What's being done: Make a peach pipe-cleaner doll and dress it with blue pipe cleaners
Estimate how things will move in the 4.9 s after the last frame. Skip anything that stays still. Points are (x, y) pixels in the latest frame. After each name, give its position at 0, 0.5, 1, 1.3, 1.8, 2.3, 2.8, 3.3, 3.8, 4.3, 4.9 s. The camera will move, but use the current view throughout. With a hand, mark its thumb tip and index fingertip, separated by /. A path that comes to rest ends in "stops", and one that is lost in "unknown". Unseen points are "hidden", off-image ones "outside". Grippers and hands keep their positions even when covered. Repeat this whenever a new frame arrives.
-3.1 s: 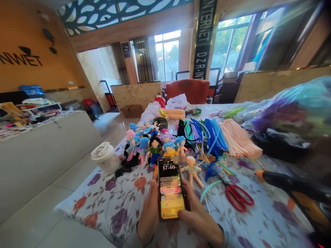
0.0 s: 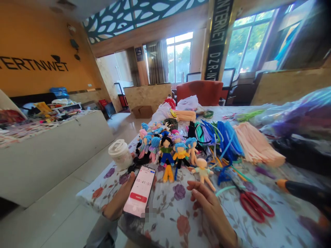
smartphone: (156, 189) (144, 186) stops
right hand: (193, 189)/(188, 185) (193, 190)/(188, 188) (192, 191)/(188, 189) (193, 188)/(190, 195) (197, 186)/(190, 188) (204, 190)/(205, 199) (206, 197)/(207, 203) (206, 198)/(209, 204) (206, 194)/(209, 202) (204, 196)/(208, 203) (214, 185)/(215, 196)

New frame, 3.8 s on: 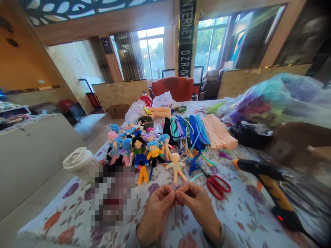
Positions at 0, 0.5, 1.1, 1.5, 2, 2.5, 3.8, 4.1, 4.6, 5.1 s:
peach pipe-cleaner doll with pale green top: (176, 166) (176, 166) (176, 166) (176, 168) (178, 168) (178, 167) (182, 162) (177, 165) (172, 165) (178, 165)
left hand: (174, 191)/(173, 196) (173, 191)/(174, 198) (174, 192)/(173, 200) (178, 175)/(177, 179) (178, 173)/(174, 172) (175, 172)/(175, 176) (182, 168)/(178, 169) (178, 165)/(179, 168) (175, 164)/(174, 164) (177, 166)/(178, 166)
right hand: (174, 192)/(178, 199) (172, 195)/(177, 200) (183, 180)/(185, 190) (193, 166)/(199, 172) (193, 166)/(195, 171) (192, 166)/(193, 166) (184, 168)/(186, 175) (179, 170)/(182, 178) (185, 166)/(182, 167) (180, 169)/(182, 177)

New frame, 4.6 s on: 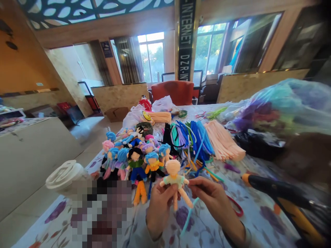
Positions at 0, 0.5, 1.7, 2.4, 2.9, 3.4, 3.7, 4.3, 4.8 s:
peach pipe-cleaner doll with pale green top: (175, 181) (181, 181) (185, 183) (185, 183) (174, 179) (172, 178) (173, 179) (177, 180) (179, 181)
dark blue pipe cleaner: hidden hidden hidden hidden (193, 182) (193, 182) (194, 181) (190, 189) (190, 190)
left hand: (179, 184)/(178, 183) (182, 186)/(182, 186) (187, 191)/(185, 188) (186, 189)/(186, 187) (178, 182)/(179, 182) (176, 182)/(176, 183) (179, 183)/(178, 183) (183, 186)/(179, 182) (183, 187)/(180, 184)
right hand: (191, 187)/(187, 187) (185, 191)/(187, 200) (189, 187)/(192, 196) (188, 188)/(192, 196) (193, 185)/(188, 174) (193, 186)/(193, 182) (193, 184)/(194, 186) (194, 190)/(198, 198) (193, 192)/(198, 200)

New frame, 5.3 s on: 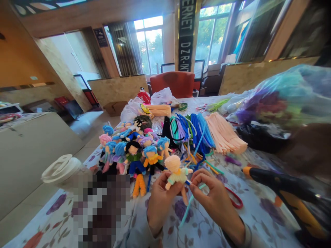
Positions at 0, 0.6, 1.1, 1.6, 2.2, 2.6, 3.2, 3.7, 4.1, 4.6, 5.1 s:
peach pipe-cleaner doll with pale green top: (177, 176) (175, 177) (171, 174) (171, 174) (170, 173) (172, 174) stops
left hand: (183, 182)/(177, 178) (183, 183)/(178, 177) (180, 180)/(175, 171) (182, 182)/(176, 171) (179, 179)/(175, 174) (180, 181)/(177, 174) (183, 184)/(180, 176) (179, 179)/(180, 174) (182, 184)/(180, 175) (179, 180)/(177, 174) (178, 177)/(175, 171)
right hand: (191, 184)/(196, 192) (188, 186)/(193, 195) (188, 185)/(190, 191) (189, 185)/(190, 192) (190, 185)/(190, 190) (188, 186)/(190, 196) (186, 188)/(191, 196) (186, 187)/(191, 196) (186, 187)/(191, 196) (188, 187)/(192, 192) (191, 186)/(193, 190)

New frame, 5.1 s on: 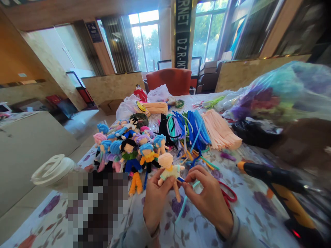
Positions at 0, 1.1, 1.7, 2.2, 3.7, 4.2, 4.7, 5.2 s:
peach pipe-cleaner doll with pale green top: (170, 172) (168, 172) (170, 172) (169, 172) (165, 168) (166, 168) (168, 169) (170, 169)
dark blue pipe cleaner: (181, 180) (179, 182) (179, 182) (179, 181) (192, 167) stops
right hand: (186, 182)/(188, 187) (183, 183)/(182, 189) (179, 184)/(186, 186) (180, 181)/(186, 185) (188, 180)/(188, 184) (188, 180)/(188, 183) (188, 180)/(188, 184) (194, 176)/(192, 179)

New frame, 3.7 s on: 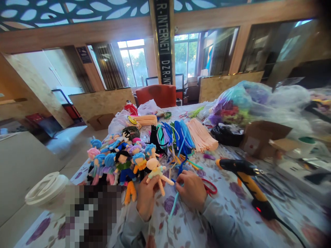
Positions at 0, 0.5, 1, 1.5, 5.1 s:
peach pipe-cleaner doll with pale green top: (156, 173) (157, 173) (159, 173) (161, 173) (164, 177)
black and orange glue gun: (242, 172) (242, 172) (242, 172) (242, 172) (207, 201)
left hand: (160, 175)/(160, 174) (161, 175)/(161, 174) (161, 177)/(160, 177) (164, 178)/(163, 176) (167, 180)/(164, 175)
right hand: (178, 182)/(178, 186) (178, 182)/(178, 186) (178, 183)/(178, 186) (182, 177)/(181, 181) (194, 212)/(198, 216)

